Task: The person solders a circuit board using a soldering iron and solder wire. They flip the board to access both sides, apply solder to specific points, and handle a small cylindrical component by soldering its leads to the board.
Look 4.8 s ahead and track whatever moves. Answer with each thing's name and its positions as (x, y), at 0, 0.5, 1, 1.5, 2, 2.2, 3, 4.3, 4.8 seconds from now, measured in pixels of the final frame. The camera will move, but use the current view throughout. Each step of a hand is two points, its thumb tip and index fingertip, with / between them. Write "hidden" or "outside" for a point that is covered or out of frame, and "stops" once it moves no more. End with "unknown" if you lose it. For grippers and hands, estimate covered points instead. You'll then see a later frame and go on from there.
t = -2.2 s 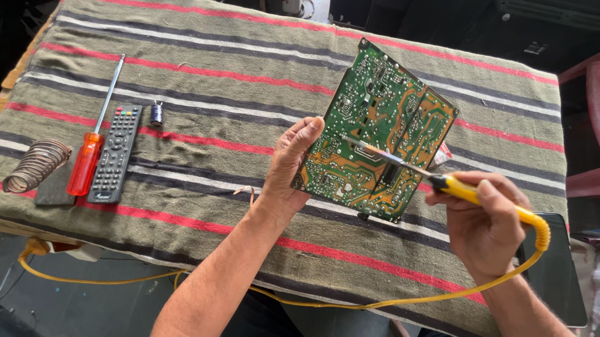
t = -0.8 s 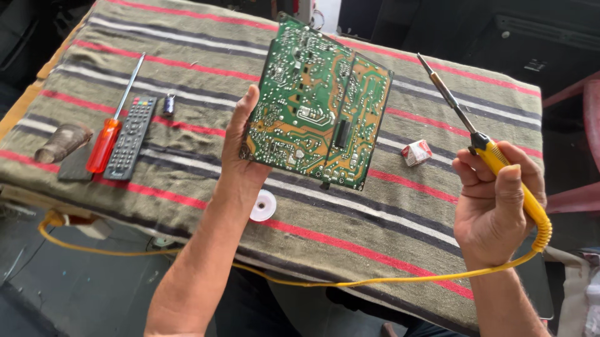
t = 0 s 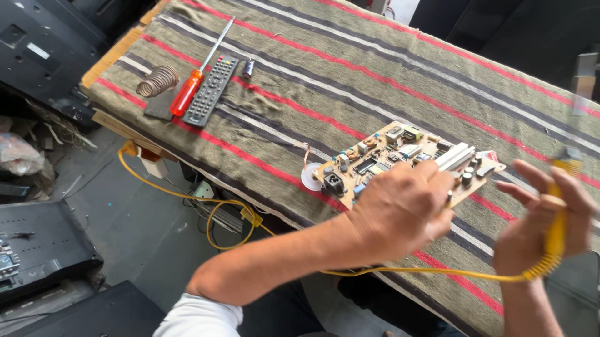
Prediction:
green circuit board: (405, 168) (409, 163) (403, 192) (396, 187) (411, 123) (395, 137) (391, 149) stops
yellow soldering iron: (563, 173) (523, 168) (595, 176) (563, 168) outside outside (427, 179) (433, 168) (459, 157)
white spool of solder wick: (313, 176) (313, 176) (313, 176) (313, 176) (313, 176) (313, 176) (313, 176) (311, 175) (382, 192)
left hand: (448, 213)/(434, 195) (447, 205)/(434, 191) (444, 251)/(448, 239) (434, 241)/(437, 232) (408, 149)/(405, 140) (353, 111)/(359, 117) (328, 165)/(302, 143) (320, 149)/(331, 146) (414, 166)/(410, 162)
right hand: (548, 204)/(552, 174) (498, 200)/(509, 171) (557, 210)/(569, 187) (535, 199)/(542, 177) outside (582, 228)/(599, 195) (393, 222)/(416, 189) (394, 212)/(421, 177) (424, 182)/(447, 169)

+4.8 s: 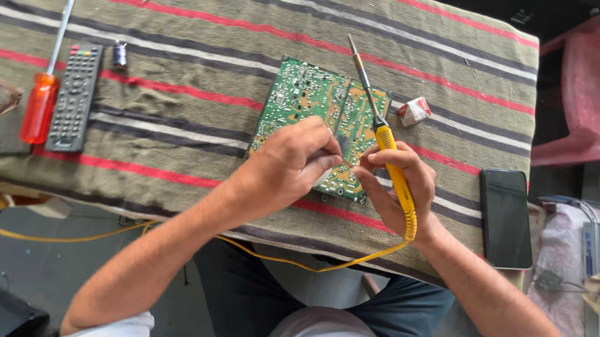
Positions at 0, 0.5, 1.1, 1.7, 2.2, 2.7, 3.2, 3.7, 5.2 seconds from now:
yellow soldering iron: (384, 138) (357, 119) (419, 136) (416, 163) (411, 161) (402, 153) (413, 154) (394, 171) (384, 169)
left hand: (338, 162)/(333, 157) (308, 135)/(304, 129) (312, 137)/(301, 130) (316, 132)/(301, 130) (314, 133)/(299, 132) (310, 140)/(300, 139) (314, 140)/(313, 139) (308, 140)/(306, 141) (308, 149)/(302, 149)
right hand: (355, 173)/(374, 156) (343, 148)/(348, 134) (453, 170)/(441, 138) (468, 159)/(447, 162) (457, 150)/(438, 160) (421, 149)/(415, 144) (414, 157)/(416, 144) (396, 175)/(395, 159) (381, 177)/(377, 158)

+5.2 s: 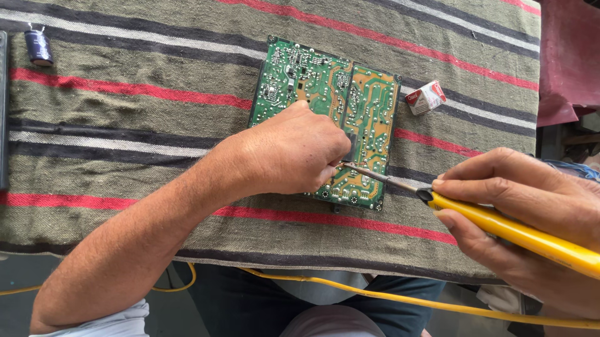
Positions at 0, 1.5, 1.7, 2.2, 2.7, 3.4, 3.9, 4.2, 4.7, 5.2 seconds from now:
yellow soldering iron: (450, 204) (456, 201) (458, 202) (458, 213) (457, 215) (455, 222) (456, 223) (456, 222) (459, 226) (459, 228)
left hand: (330, 169)/(322, 168) (332, 163)/(329, 162) (334, 160)/(330, 160) (342, 168)/(324, 162) (342, 163)/(329, 155) (343, 168)/(322, 163) (342, 170)/(323, 168) (343, 166)/(322, 163) (342, 166)/(324, 162) (337, 162)/(319, 159)
right hand: (445, 214)/(437, 189) (455, 206)/(450, 188) (456, 211)/(453, 189) (451, 220)/(454, 198) (450, 222)/(454, 203) (447, 226)/(451, 208) (447, 225)/(451, 210) (449, 224)/(453, 208) (456, 222)/(460, 206) (457, 224)/(461, 209)

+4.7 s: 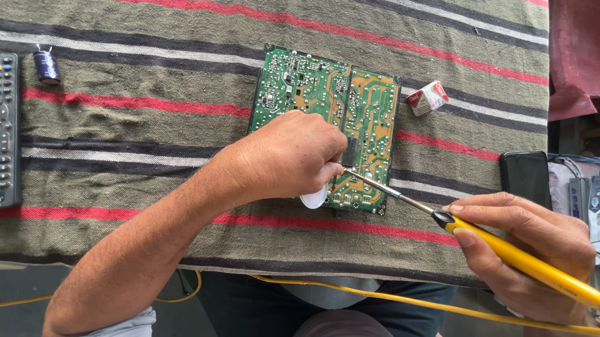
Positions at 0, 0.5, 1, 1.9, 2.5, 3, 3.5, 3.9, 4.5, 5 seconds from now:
yellow soldering iron: (463, 229) (463, 231) (471, 233) (454, 230) (441, 231) (454, 206) (454, 229) stops
right hand: (460, 226)/(463, 210) (461, 227)/(465, 212) (477, 230)/(477, 215) (448, 232)/(447, 214) (433, 243)/(429, 213) (444, 213)/(440, 194) (447, 237)/(444, 213) (451, 242)/(448, 216) (451, 237)/(446, 214) (452, 237)/(450, 213)

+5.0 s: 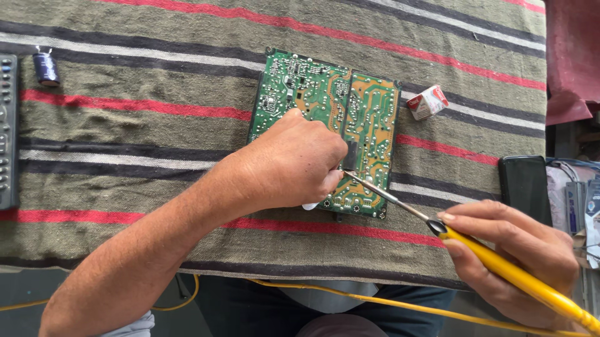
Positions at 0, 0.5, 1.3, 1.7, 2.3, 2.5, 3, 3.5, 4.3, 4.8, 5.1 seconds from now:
yellow soldering iron: (456, 238) (456, 238) (443, 216) (459, 190) (459, 206) (462, 209) (470, 216) (472, 224) (466, 227) (462, 226) (468, 213)
left hand: (339, 175)/(319, 177) (338, 175)/(317, 177) (339, 186)/(323, 182) (341, 174)/(331, 162) (344, 171)/(328, 169) (345, 169)/(332, 168) (346, 177)/(329, 177) (346, 175)/(331, 178) (346, 176)/(329, 178) (345, 177)/(328, 176) (344, 186)/(326, 187)
right hand: (452, 244)/(450, 220) (454, 240)/(455, 220) (428, 225)/(427, 201) (447, 201)/(442, 179) (447, 217)/(447, 193) (452, 216)/(455, 193) (462, 220)/(460, 199) (468, 228)/(468, 205) (458, 230)/(457, 208) (454, 231)/(454, 207) (459, 218)/(457, 198)

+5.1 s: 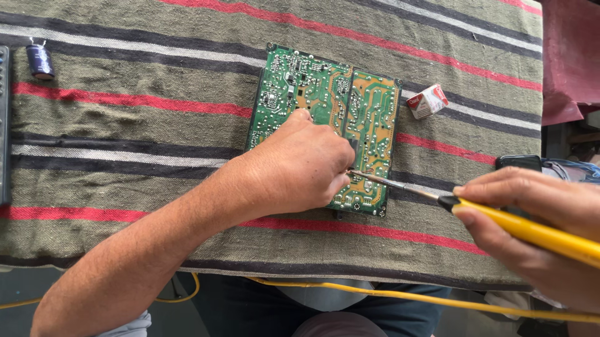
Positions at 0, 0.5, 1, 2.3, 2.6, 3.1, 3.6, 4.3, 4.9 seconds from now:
yellow soldering iron: (471, 209) (458, 201) (464, 195) (475, 207) (473, 215) (475, 220) (473, 224) (479, 235) (469, 234)
left hand: (347, 183)/(329, 184) (345, 196)/(329, 188) (346, 176)/(334, 178) (342, 174)/(335, 177) (342, 175)/(334, 176) (340, 175)/(332, 180) (340, 172)/(329, 179) (336, 173)/(329, 180) (332, 175)/(327, 181)
right hand: (462, 213)/(460, 194) (440, 210)/(442, 187) (447, 208)/(445, 184) (465, 214)/(464, 189) (466, 219)/(465, 198) (467, 225)/(464, 202) (462, 231)/(463, 212) (473, 238)/(473, 212) (461, 242)/(461, 218)

